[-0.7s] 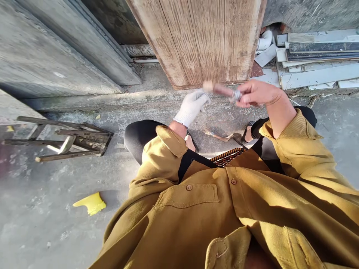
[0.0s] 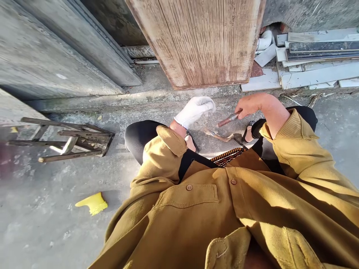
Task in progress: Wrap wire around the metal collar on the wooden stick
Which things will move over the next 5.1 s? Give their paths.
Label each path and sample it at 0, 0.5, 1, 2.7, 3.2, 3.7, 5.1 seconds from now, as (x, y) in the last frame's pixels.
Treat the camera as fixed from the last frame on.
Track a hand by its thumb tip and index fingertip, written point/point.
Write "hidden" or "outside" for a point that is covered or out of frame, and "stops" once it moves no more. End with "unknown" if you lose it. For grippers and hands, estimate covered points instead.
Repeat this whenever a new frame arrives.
straight reddish wooden stick with metal collar: (232, 117) (228, 118) (223, 120) hidden (234, 79) (231, 79) hidden
thin metal wire: (222, 111) (226, 99) (222, 114) (221, 109) (227, 100) (225, 96) (223, 113)
left hand: (214, 107)/(214, 112) (224, 113)/(224, 119) (219, 109)/(217, 113) (216, 101)/(213, 108) (224, 115)/(219, 120) (219, 108)/(217, 112) (217, 113)/(216, 116)

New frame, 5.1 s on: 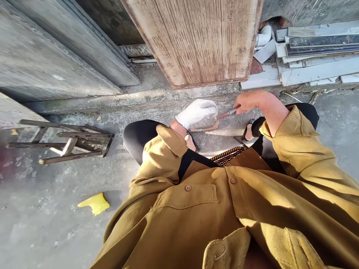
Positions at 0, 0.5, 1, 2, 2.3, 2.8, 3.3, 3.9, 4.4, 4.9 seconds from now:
straight reddish wooden stick with metal collar: hidden (229, 70) (223, 101) (225, 102) (231, 76) (227, 125) (225, 74) (244, 49) (244, 55) (238, 115)
thin metal wire: (223, 111) (224, 93) (221, 104) (216, 99) (225, 95) (220, 112) (225, 97) (227, 85) (229, 90) (216, 103)
left hand: (216, 111)/(215, 115) (218, 108)/(218, 113) (216, 107)/(215, 111) (208, 96)/(206, 102) (219, 110)/(220, 115) (212, 106)/(212, 109) (224, 112)/(223, 117) (221, 105)/(219, 112) (223, 111)/(221, 116) (208, 97)/(209, 103)

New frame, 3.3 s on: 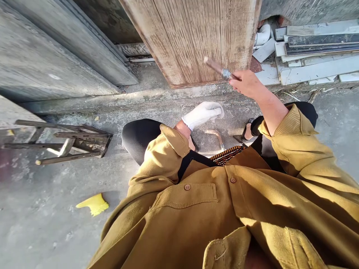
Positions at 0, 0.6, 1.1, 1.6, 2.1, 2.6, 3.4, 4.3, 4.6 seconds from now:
straight reddish wooden stick with metal collar: (224, 72) (243, 47) (243, 54) (237, 114) (240, 62) (231, 120) (229, 120) (227, 110) (226, 64)
thin metal wire: (224, 96) (226, 84) (228, 89) (215, 102) (174, 148) (166, 146) (218, 102) (222, 102) (223, 83)
left hand: (224, 112)/(222, 117) (220, 104)/(218, 111) (222, 111)/(220, 115) (207, 96)/(208, 102) (214, 105)/(217, 109) (209, 95)/(211, 99) (208, 93)/(209, 95) (212, 100)/(215, 102) (216, 100)/(220, 102)
right hand: (223, 82)/(228, 88) (247, 62)/(235, 82) (237, 64)/(244, 72) (244, 117)/(241, 115) (243, 72)/(247, 77) (244, 112)/(240, 108) (240, 119)/(241, 116) (234, 111)/(236, 111) (223, 75)/(228, 79)

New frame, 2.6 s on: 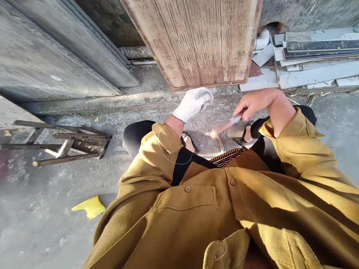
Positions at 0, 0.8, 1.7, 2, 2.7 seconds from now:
straight reddish wooden stick with metal collar: (231, 122) (230, 122) (227, 113) (227, 68) (231, 119)
thin metal wire: (167, 148) (219, 104) (223, 105) (224, 86) (221, 103)
left hand: (210, 98)/(212, 101) (209, 96)/(210, 97) (213, 102)/(216, 104) (216, 103)/(221, 104) (210, 97)/(212, 100)
right hand: (244, 114)/(240, 111) (241, 121)/(241, 118) (234, 113)/(236, 114) (224, 79)/(229, 82) (226, 104)/(230, 103)

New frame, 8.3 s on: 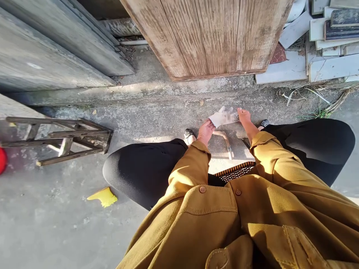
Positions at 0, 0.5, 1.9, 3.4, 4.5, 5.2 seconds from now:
straight reddish wooden stick with metal collar: hidden (233, 117) (248, 130) stops
bent wooden stick with wire coil: (226, 139) (225, 139) (242, 152) (255, 112) (240, 117) (242, 124)
white work glove: (224, 117) (192, 115) stops
left hand: (214, 118)/(215, 115) (223, 131)/(225, 129) (225, 118)/(230, 110) (227, 90)/(232, 95) (230, 113)/(233, 101) (229, 107)/(235, 109)
right hand: (237, 109)/(236, 116) (242, 109)/(239, 113) (254, 79)/(252, 89) (235, 93)/(247, 92) (241, 107)/(241, 103) (237, 98)/(240, 98)

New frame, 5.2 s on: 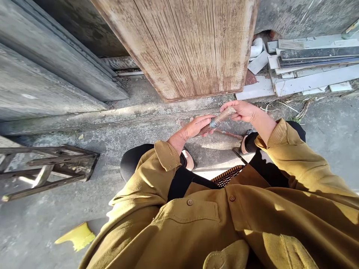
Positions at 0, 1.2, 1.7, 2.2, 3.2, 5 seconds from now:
bent wooden stick with wire coil: (213, 123) (210, 111) (212, 104) (216, 103) (230, 89) (219, 151)
thin metal wire: hidden hidden (206, 108) (209, 108) (219, 108) (206, 139)
left hand: (213, 119)/(220, 121) (202, 103)/(200, 93) (197, 103)/(197, 106) (195, 104)/(194, 107) (200, 109)/(203, 113) (192, 129)/(189, 129)
right hand: (220, 112)/(222, 111) (210, 116)/(211, 117) (214, 115)/(219, 115) (220, 111)/(224, 107) (229, 98)/(234, 101) unknown

